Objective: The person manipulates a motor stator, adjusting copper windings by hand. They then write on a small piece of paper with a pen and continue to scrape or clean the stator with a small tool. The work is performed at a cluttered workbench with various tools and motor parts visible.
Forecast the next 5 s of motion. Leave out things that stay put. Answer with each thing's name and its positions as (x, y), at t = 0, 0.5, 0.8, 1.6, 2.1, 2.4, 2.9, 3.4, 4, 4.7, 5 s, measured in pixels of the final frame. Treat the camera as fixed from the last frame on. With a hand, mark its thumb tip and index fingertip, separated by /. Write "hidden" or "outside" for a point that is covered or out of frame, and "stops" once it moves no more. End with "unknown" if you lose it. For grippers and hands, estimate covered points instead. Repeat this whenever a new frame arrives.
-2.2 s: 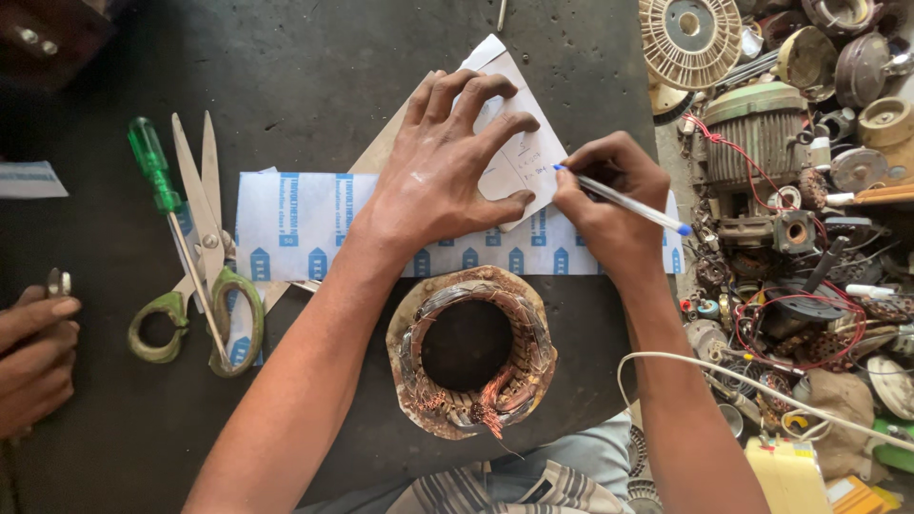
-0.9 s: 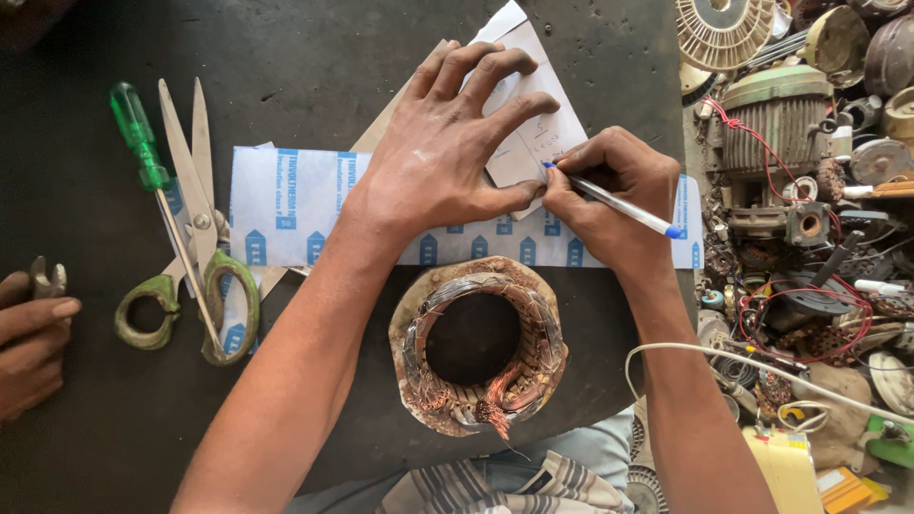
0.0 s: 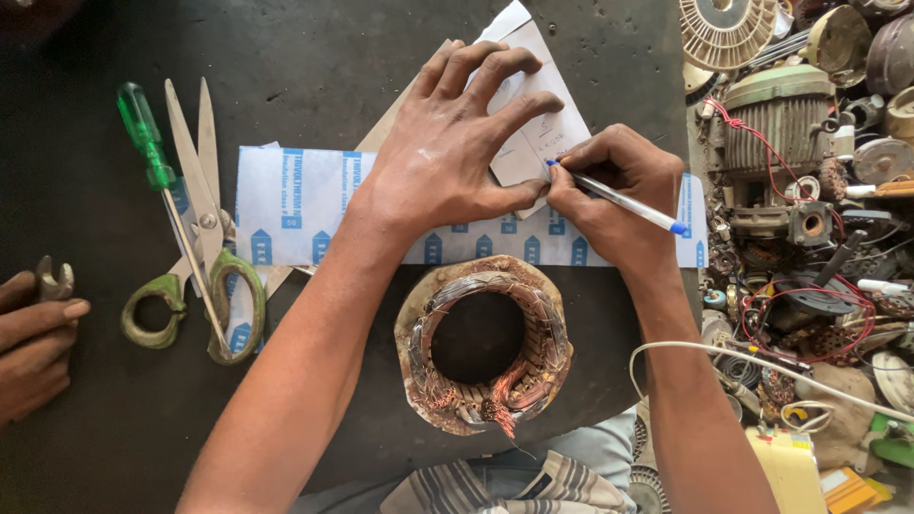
blue and white ballpoint pen: (618, 198) (618, 190) (613, 183) (622, 182) (620, 183) (619, 183) (633, 201) (623, 203) (695, 172) (642, 176) (580, 143)
small white notepad: (528, 107) (529, 108) (529, 108) (530, 107) (531, 109) (530, 108) (531, 108) (530, 108) (537, 115) (491, 99) (483, 93)
left hand: (533, 184)/(553, 98) (533, 189)/(553, 96) (527, 190)/(551, 96) (534, 189)/(555, 97) (533, 190)/(554, 98) (535, 187)/(554, 99) (538, 189)/(554, 98) (537, 188)/(554, 96) (531, 171)/(551, 52) (501, 213)/(460, 12) (477, 198)/outside
right hand: (554, 171)/(570, 165) (562, 161)/(576, 150) (550, 155)/(564, 148) (559, 152)/(572, 148) (557, 152)/(571, 150) (561, 151)/(574, 149) (568, 175)/(585, 163) (561, 170)/(577, 164) (653, 123)/(647, 128) (628, 120)/(650, 70) (609, 135)/(612, 59)

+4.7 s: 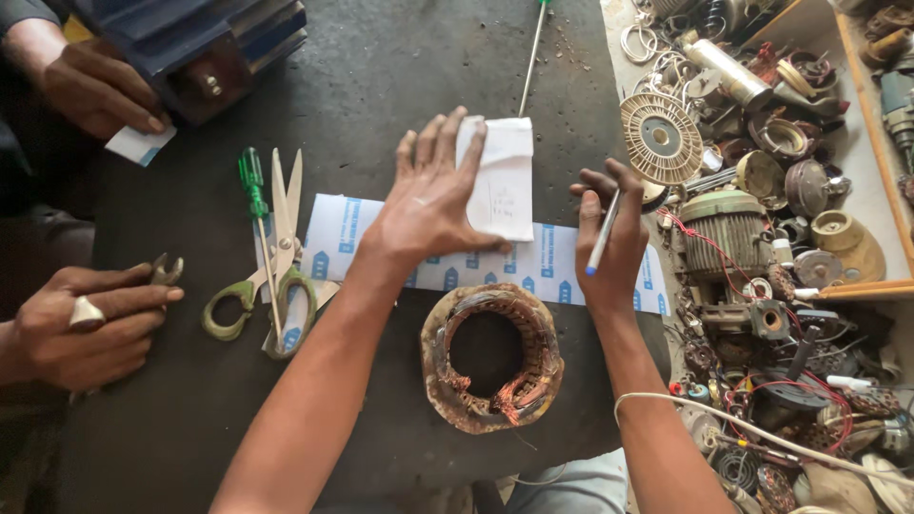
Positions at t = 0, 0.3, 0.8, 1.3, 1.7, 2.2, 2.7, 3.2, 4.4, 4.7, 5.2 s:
blue and white ballpoint pen: (606, 228) (561, 208) (549, 210) stops
small white notepad: (497, 178) (492, 171) (502, 158) stops
left hand: (503, 261)/(477, 123) (485, 247)/(477, 114) (508, 224)/(473, 102) (453, 224)/(429, 153) (482, 421)/(443, 356) (494, 428)/(439, 347) (537, 429)/(524, 386) (545, 447)/(495, 410) (527, 450)/(526, 407) (522, 443)/(511, 423) (510, 448)/(481, 356)
right hand: (593, 192)/(604, 161) (582, 207)/(579, 155) (552, 208)/(570, 163) (568, 200)/(567, 184) (578, 200)/(578, 189) (710, 362)/(709, 352) outside (598, 369)/(595, 360) (576, 372)/(576, 362) (575, 370)/(575, 360) (554, 419)/(566, 383)

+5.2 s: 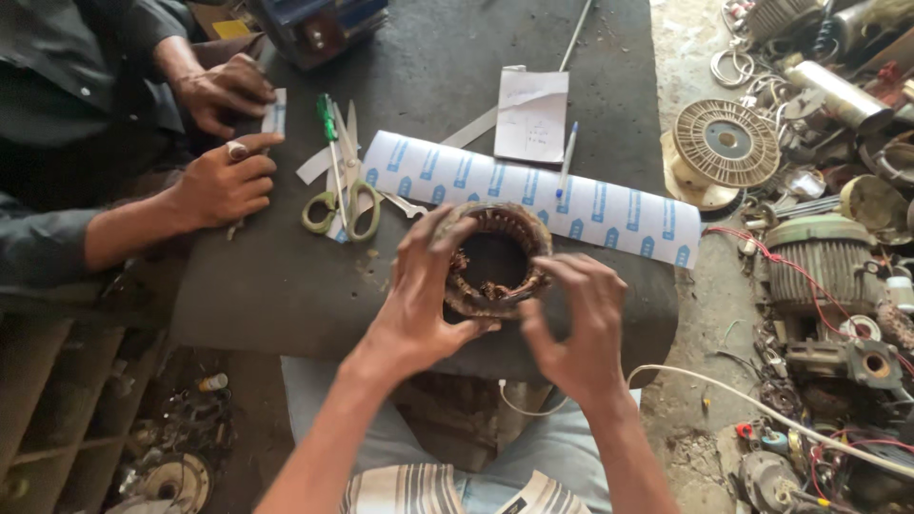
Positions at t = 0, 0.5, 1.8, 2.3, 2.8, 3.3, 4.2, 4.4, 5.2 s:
motor stator with copper windings: (494, 260) (493, 260) (500, 249) (522, 270) (504, 249) (499, 227) (483, 220) (485, 238) hidden
left hand: (491, 320)/(465, 215) (469, 262)/(479, 220) (492, 252)/(462, 216) (521, 298)/(503, 260) (509, 265)/(478, 226) (486, 211)/(464, 189) (452, 204)/(443, 178) (454, 232)/(444, 208) (314, 35)/(308, 45)
right hand: (532, 301)/(542, 261) (479, 304)/(478, 286) (503, 323)/(509, 300) (510, 336)/(513, 326) (502, 332)/(505, 292) (507, 325)/(499, 271) (633, 318)/(628, 303) (747, 196)/(742, 188) outside

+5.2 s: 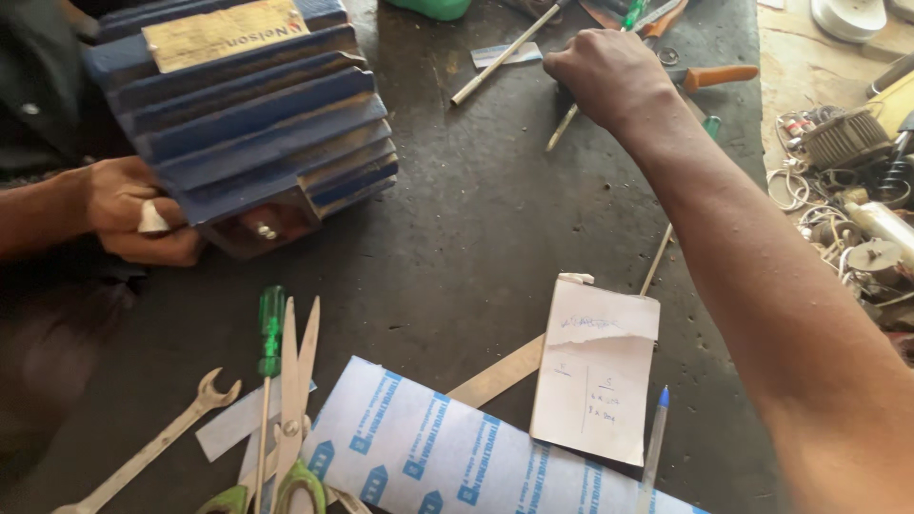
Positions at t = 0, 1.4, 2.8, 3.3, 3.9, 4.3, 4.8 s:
left hand: (273, 203)/(260, 219) outside outside outside outside outside outside
right hand: (562, 68)/(549, 69) outside outside outside outside outside outside

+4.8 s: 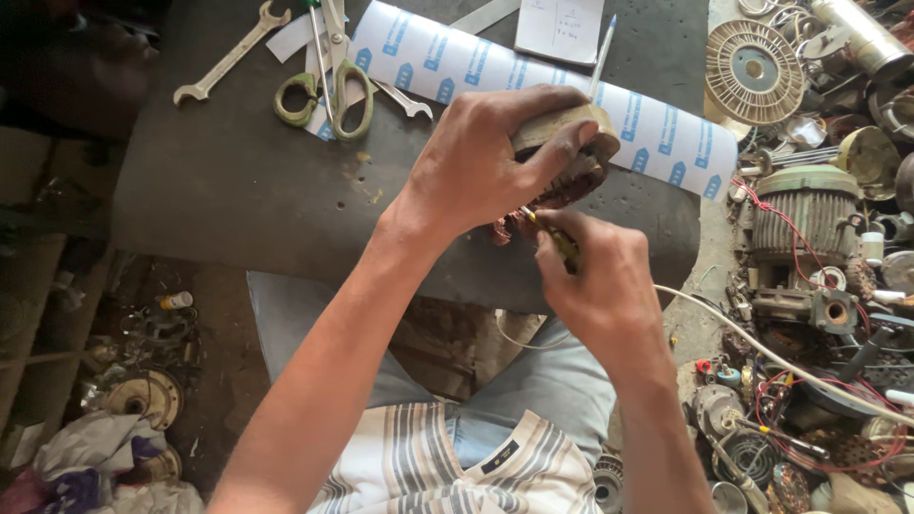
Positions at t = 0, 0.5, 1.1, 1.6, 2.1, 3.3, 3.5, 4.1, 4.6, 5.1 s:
motor stator with copper windings: (557, 157) (553, 155) (555, 150) (553, 149) (548, 148) (560, 153) (546, 153) (550, 141) (545, 143) (539, 132)
small yellow utility knife: (557, 241) (554, 230) (540, 245) (528, 224) (526, 223) (527, 232) (540, 243) (530, 239) (537, 228) (532, 230)
left hand: (585, 133)/(581, 89) (578, 138)/(578, 96) (576, 128)/(580, 91) (579, 112)/(577, 84) (576, 112)/(579, 85) (595, 119)/(588, 97) (581, 118)/(585, 86) (577, 102)/(569, 75) (577, 96)/(577, 71) (562, 81)/(556, 67)
right hand: (544, 236)/(542, 208) (538, 227)/(536, 213) (537, 236)/(527, 210) (533, 257)/(528, 213) (535, 247)/(525, 208) (526, 245)/(527, 210) (531, 236)/(531, 207) (532, 239)/(530, 211) (530, 220)/(534, 199) (527, 223)/(525, 205)

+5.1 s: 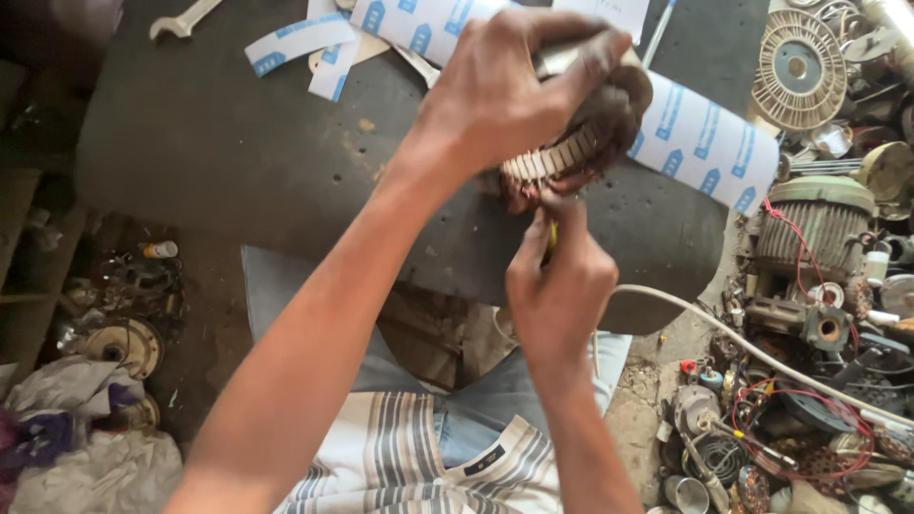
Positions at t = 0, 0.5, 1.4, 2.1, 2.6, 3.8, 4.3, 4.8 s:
motor stator with copper windings: (574, 117) (580, 141) (577, 120) (575, 127) (572, 114) (601, 154) stops
small yellow utility knife: (550, 228) (554, 239) (551, 228) (554, 232) (549, 225) (576, 248) (598, 228) (571, 209)
left hand: (613, 58)/(605, 40) (634, 99)/(634, 62) (623, 72)/(628, 44) (621, 76)/(623, 44) (608, 51)/(603, 29) (641, 146)/(643, 96) (641, 132)/(647, 89) (640, 134)/(649, 85)
right hand: (545, 220)/(546, 198) (543, 222)/(550, 202) (541, 215)/(544, 197) (545, 221)/(547, 203) (538, 218)/(544, 199) (561, 232)/(570, 209) (587, 213)/(616, 191) (555, 197)/(567, 197)

